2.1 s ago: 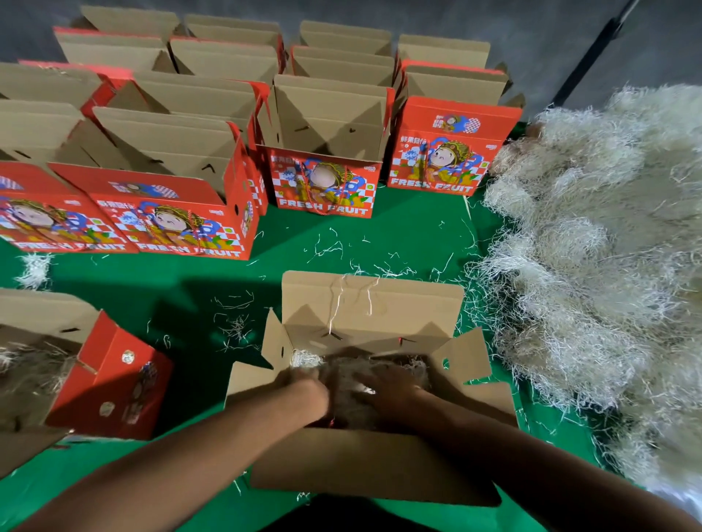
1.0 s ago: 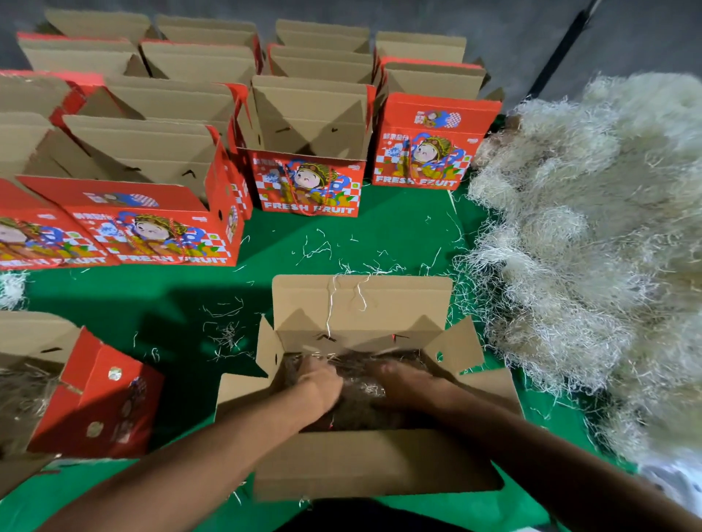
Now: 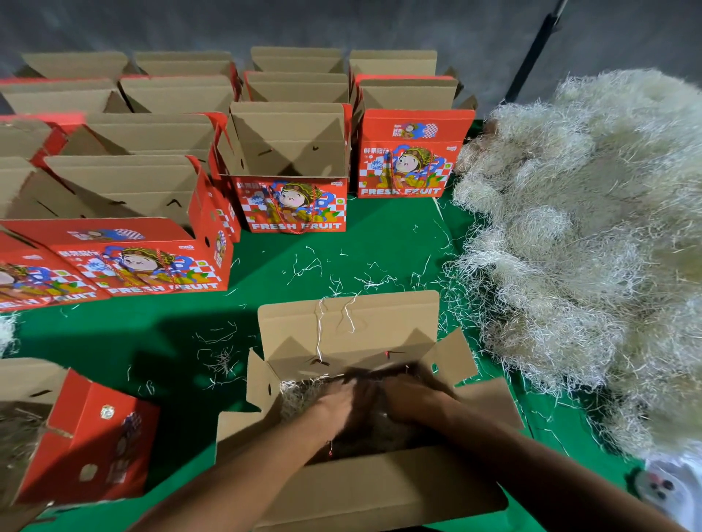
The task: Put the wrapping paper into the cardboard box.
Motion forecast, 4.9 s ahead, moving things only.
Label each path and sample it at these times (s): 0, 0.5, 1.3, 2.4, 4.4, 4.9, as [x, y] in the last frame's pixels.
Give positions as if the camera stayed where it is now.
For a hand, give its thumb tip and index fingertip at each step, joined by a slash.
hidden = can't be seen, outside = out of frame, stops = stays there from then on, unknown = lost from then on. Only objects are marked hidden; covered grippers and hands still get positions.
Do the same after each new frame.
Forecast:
left hand: [355, 405]/[358, 379] [351, 394]/[359, 387] [336, 392]/[329, 383] [309, 418]/[332, 398] unknown
right hand: [387, 403]/[383, 394] [362, 387]/[365, 382] [375, 387]/[376, 379] [393, 408]/[380, 388] unknown

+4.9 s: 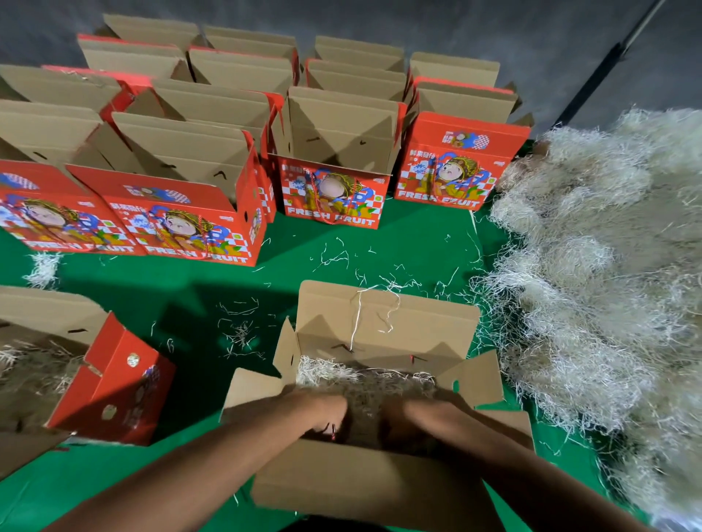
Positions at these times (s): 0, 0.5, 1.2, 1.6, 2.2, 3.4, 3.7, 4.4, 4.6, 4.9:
red cardboard fruit box: [376, 404] [376, 404] [376, 404] [376, 404] [376, 404] [373, 419] [371, 419] [370, 394] [367, 378] [366, 373]
clump of shredded paper: hidden [369, 401] [368, 408] [370, 406] [372, 414] [371, 418] [370, 417] [367, 404] [363, 392] [364, 382]

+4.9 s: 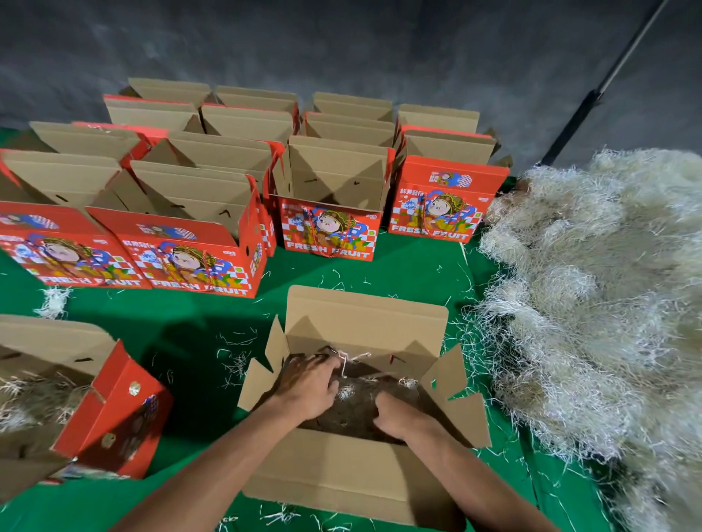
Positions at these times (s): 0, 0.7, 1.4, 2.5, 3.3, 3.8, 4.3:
red cardboard fruit box: [360, 400] [365, 391] [345, 385] [201, 398] [133, 394] [117, 383] [117, 383]
clump of shredded paper: [353, 404] [380, 415] stops
left hand: [340, 376]/[342, 360] [364, 357]/[371, 346] [456, 414]/[429, 370] [328, 419]/[280, 383] [207, 381]/[189, 357] [179, 331]/[185, 309] [197, 230]/[221, 210]
right hand: [373, 417]/[373, 416] [422, 355]/[420, 349] [437, 398]/[417, 391] [276, 429]/[278, 395] [162, 423]/[158, 429] [180, 367]/[184, 357] [222, 218]/[233, 211]

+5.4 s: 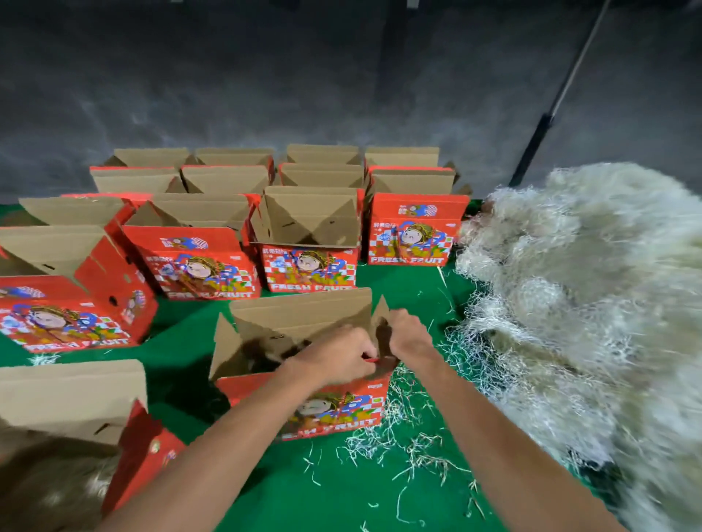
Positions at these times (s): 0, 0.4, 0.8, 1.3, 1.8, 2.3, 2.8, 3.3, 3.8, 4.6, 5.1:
red cardboard fruit box: [305, 367] [378, 399] [401, 399] [407, 403] [420, 399] stops
clump of shredded paper: hidden hidden hidden hidden [536, 298] [527, 278] [470, 205] [403, 343] [387, 365] [391, 371] [409, 384]
left hand: [368, 364]/[355, 369] [497, 409]/[475, 407] [500, 412]/[476, 424] [507, 369]/[496, 389] [531, 298]/[523, 289] [540, 271]/[533, 277] [440, 245]/[444, 261] [397, 332]/[405, 338] [382, 359]/[344, 357] [365, 365]/[352, 356] [404, 381]/[401, 350]
right hand: [391, 326]/[390, 326] [474, 359]/[472, 352] [500, 357]/[508, 376] [514, 323]/[515, 342] [524, 313]/[535, 276] [531, 279]/[530, 272] [482, 176]/[487, 166] [406, 333]/[405, 317] [411, 389]/[409, 341] [434, 355]/[419, 352] [425, 358]/[420, 356]

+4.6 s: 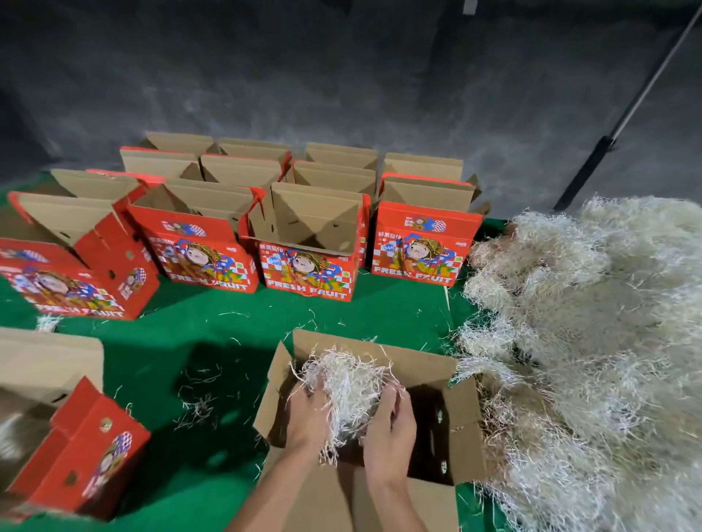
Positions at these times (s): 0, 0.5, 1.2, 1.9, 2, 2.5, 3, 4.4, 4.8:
clump of shredded paper: [347, 395] [361, 413] [353, 417] [362, 376] [365, 379] [372, 403] [366, 415] stops
left hand: [323, 382]/[314, 370] [360, 407]/[363, 374] [355, 391]/[347, 388] [303, 334]/[333, 340] [330, 349]/[351, 352] [323, 375]/[327, 367] [340, 390]/[344, 388] [356, 368]/[351, 372] [325, 361]/[320, 382]
right hand: [392, 387]/[380, 380] [378, 389]/[381, 384] [370, 385]/[380, 404] [434, 363]/[417, 369] [402, 363]/[391, 363] [428, 392]/[416, 397] [390, 381]/[384, 415] [373, 389]/[355, 397] [423, 392]/[419, 406]

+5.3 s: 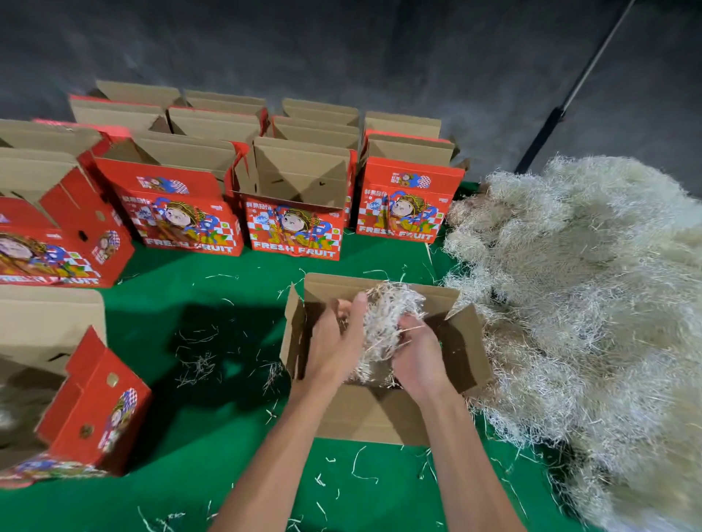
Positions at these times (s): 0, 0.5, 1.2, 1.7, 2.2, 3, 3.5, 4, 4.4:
red cardboard fruit box: [382, 360] [382, 360] [382, 360] [379, 401] [378, 356] stops
clump of shredded paper: [382, 327] [377, 338] [369, 364] [366, 379] [376, 368] [366, 337] stops
left hand: [364, 297]/[360, 308] [365, 299]/[361, 337] [341, 346]/[333, 328] [360, 370]/[339, 347] [369, 334]/[373, 350] [354, 307]/[338, 318] [333, 303]/[314, 318] [322, 292]/[319, 311] [324, 289]/[317, 306]
right hand: [392, 326]/[394, 313] [389, 313]/[388, 348] [398, 366]/[403, 351] [377, 376]/[387, 368] [401, 333]/[389, 343] [377, 307]/[370, 313] [402, 315]/[401, 322] [422, 313]/[415, 329] [426, 328]/[424, 333]

